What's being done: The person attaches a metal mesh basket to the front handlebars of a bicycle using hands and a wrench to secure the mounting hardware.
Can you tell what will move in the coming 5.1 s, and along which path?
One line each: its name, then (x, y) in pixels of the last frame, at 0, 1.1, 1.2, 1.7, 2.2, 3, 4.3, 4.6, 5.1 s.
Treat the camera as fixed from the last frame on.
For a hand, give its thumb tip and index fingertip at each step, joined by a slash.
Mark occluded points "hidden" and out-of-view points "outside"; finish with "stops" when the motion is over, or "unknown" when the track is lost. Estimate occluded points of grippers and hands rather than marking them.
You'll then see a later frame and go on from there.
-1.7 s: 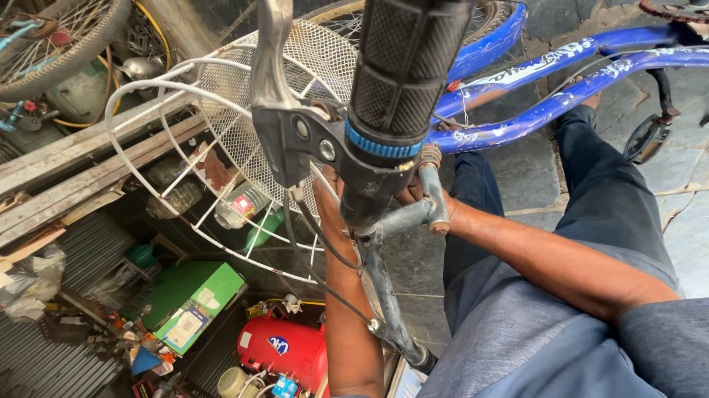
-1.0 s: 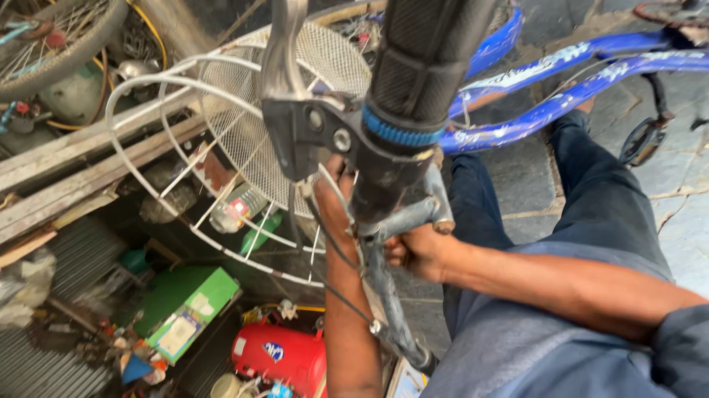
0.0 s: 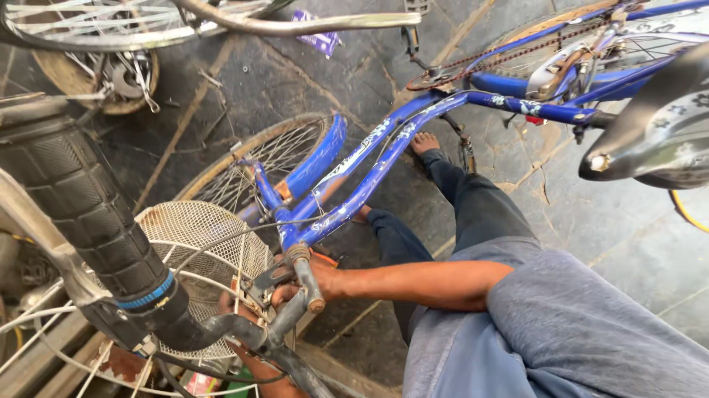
white wire mesh basket: (166, 298) (158, 328) (153, 325) (149, 342) (156, 319) (139, 322) (138, 322) (145, 320) (162, 313)
left hand: (236, 281)/(247, 278) (226, 277)/(247, 273) (226, 274)/(248, 270) (239, 297)/(247, 292) (243, 289)/(251, 286) (244, 297)/(250, 287) (242, 290)/(249, 303) (244, 291)/(249, 295) (257, 289)/(249, 279)
right hand: (282, 302)/(275, 289) (285, 289)/(277, 284) (287, 287)/(282, 285) (289, 290)/(292, 295) (278, 288)/(276, 298) (296, 304)/(294, 298) (276, 298)/(273, 299) (282, 298)/(281, 301) (310, 321)/(308, 328)

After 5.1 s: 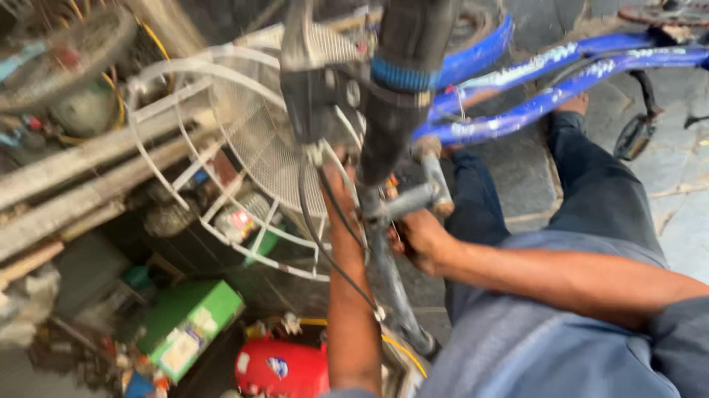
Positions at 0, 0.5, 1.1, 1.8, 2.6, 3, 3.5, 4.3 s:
white wire mesh basket: (255, 138) (247, 133) (246, 133) (246, 136) (250, 151) (251, 174) (273, 156) (284, 148)
small metal wrench: hidden hidden (385, 211) (400, 161) (393, 154) (397, 166) (401, 184) (564, 175)
left hand: (345, 160)/(341, 147) (346, 159)/(352, 158) (347, 157)/(354, 162) (345, 154)/(347, 166) (313, 159)/(321, 157) (281, 259)/(245, 262) (298, 249)/(288, 234) (301, 234)/(292, 226)
right hand: (388, 214)/(384, 219) (373, 176)/(371, 181) (390, 198)/(387, 211) (375, 180)/(364, 169) (396, 174)/(391, 176) (406, 151)/(394, 146) (407, 191)/(413, 204) (576, 193)/(563, 179)

